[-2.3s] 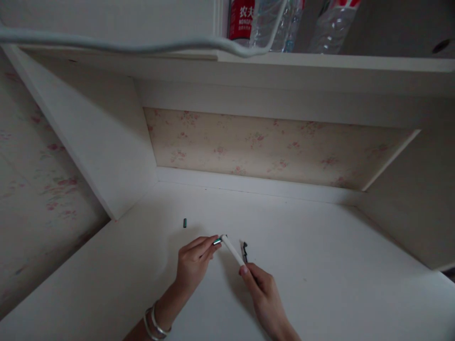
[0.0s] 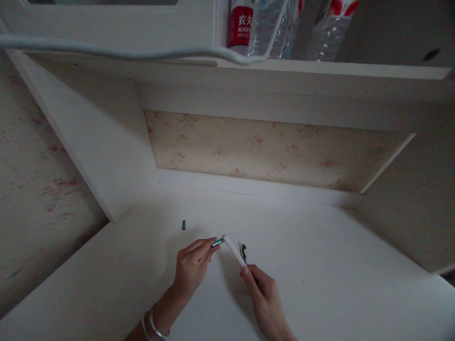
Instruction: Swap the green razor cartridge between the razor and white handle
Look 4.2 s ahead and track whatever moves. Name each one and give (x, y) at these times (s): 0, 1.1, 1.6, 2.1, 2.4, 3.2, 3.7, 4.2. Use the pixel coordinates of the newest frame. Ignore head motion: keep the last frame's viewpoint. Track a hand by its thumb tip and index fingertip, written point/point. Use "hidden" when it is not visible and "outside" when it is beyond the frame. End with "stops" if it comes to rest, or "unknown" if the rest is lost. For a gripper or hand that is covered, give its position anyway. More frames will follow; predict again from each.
white toothbrush: (239, 258) (238, 258) (280, 245) (323, 266) (321, 268) (324, 274) stops
green razor cartridge: (218, 242) (218, 241) (221, 242) (224, 247) (225, 248) (229, 258) (233, 266) (266, 261)
left hand: (215, 248)/(220, 240) (215, 247)/(221, 240) (217, 249)/(221, 240) (221, 252)/(224, 244) (221, 253)/(225, 245) (226, 260)/(232, 254) (233, 266)/(238, 264) (236, 268)/(240, 257)
right hand: (243, 269)/(241, 286) (243, 268)/(241, 285) (287, 257)/(282, 248) (332, 275)/(329, 269) (325, 276)/(323, 269) (238, 265)/(232, 251) (240, 273)/(230, 261) (273, 268)/(266, 259)

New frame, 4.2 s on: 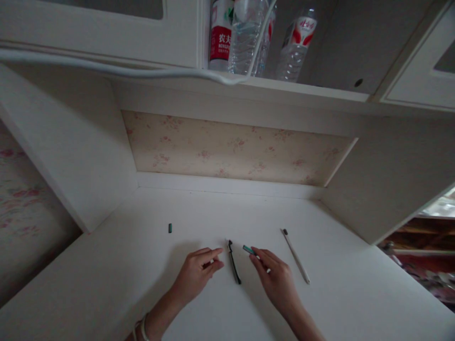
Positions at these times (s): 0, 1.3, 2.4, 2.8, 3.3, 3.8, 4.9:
green razor cartridge: (249, 250) (299, 247) stops
green razor cartridge: (170, 228) (170, 228) (170, 228) (171, 228) (182, 229) (209, 235) (211, 240)
black and chrome razor handle: (233, 263) (233, 263) (237, 251) (237, 243) (237, 245) (238, 249) (232, 250)
left hand: (223, 261)/(226, 251) (220, 257)/(225, 251) (170, 233)/(168, 223) (171, 233)/(172, 225) (183, 234)/(181, 227) (211, 241)/(205, 232) (213, 245)/(212, 239)
right hand: (255, 256)/(249, 249) (303, 248)/(303, 249) (233, 249)/(230, 244) (238, 246)/(232, 240) (238, 246)/(232, 242) (233, 248)/(229, 249) (231, 250)/(225, 252)

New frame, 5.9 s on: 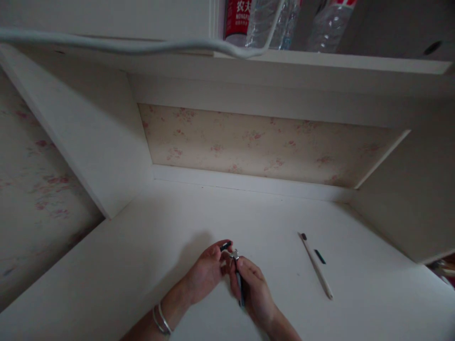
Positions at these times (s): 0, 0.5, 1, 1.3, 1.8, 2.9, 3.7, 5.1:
black and chrome razor handle: (239, 278) (238, 272) (231, 272) (232, 273) (233, 274) (231, 271) (234, 271) (244, 263)
left hand: (220, 248)/(230, 244) (217, 244)/(228, 241) (217, 245)/(229, 242) (218, 247)/(231, 244) (219, 251)/(230, 245) (219, 253)/(232, 250) (222, 251)/(233, 248) (221, 251)/(236, 251)
right hand: (240, 258)/(232, 274) (238, 255)/(234, 272) (230, 255)/(227, 276) (229, 256)/(227, 277) (230, 256)/(228, 277) (228, 258)/(227, 278) (232, 258)/(229, 277) (229, 258)/(227, 256)

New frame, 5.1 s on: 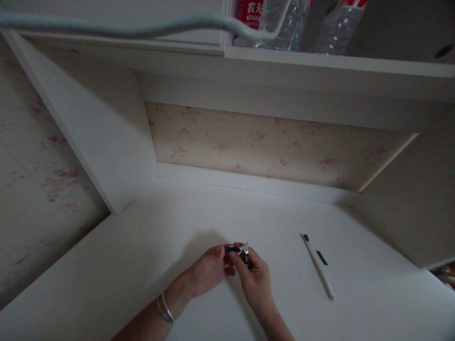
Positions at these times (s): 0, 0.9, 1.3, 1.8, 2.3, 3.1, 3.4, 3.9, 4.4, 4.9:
green razor cartridge: (231, 248) (227, 242) (227, 240) (229, 243) stops
black and chrome razor handle: (247, 260) (250, 260) (236, 269) (237, 270) (237, 268) (238, 264) stops
left hand: (225, 247)/(240, 248) (221, 246)/(230, 241) (222, 245)/(232, 238) (225, 250)/(233, 240) (225, 251)/(234, 240) (227, 252)/(236, 243) (227, 254)/(236, 244) (227, 253)/(236, 244) (227, 254)/(236, 245) (227, 252)/(235, 241)
right hand: (233, 254)/(230, 253) (247, 251)/(240, 244) (237, 253)/(226, 268) (236, 256)/(233, 272) stops

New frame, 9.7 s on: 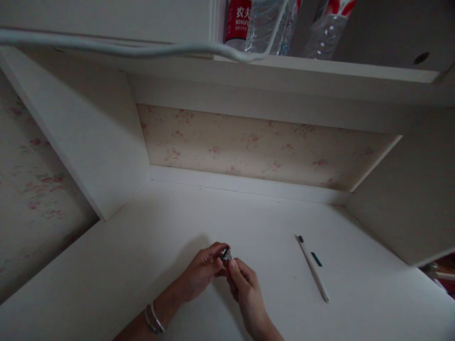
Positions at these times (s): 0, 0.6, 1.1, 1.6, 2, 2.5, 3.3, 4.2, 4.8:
black and chrome razor handle: (232, 268) (232, 270) (231, 277) (233, 275) (233, 275) (233, 272) (232, 271) (234, 284) (232, 276)
left hand: (222, 262)/(231, 254) (220, 260)/(231, 251) (221, 257)/(231, 249) (220, 259)/(229, 248) (220, 260)/(229, 247) (221, 261)/(230, 249) (222, 262)/(230, 257) (221, 271)/(229, 265) (220, 259)/(227, 250)
right hand: (231, 260)/(228, 279) (230, 259)/(228, 277) (229, 262)/(226, 280) (231, 260)/(231, 279) (231, 260)/(230, 279) (231, 260)/(226, 277) (232, 258)/(227, 276) (232, 265)/(226, 286) (230, 259)/(221, 271)

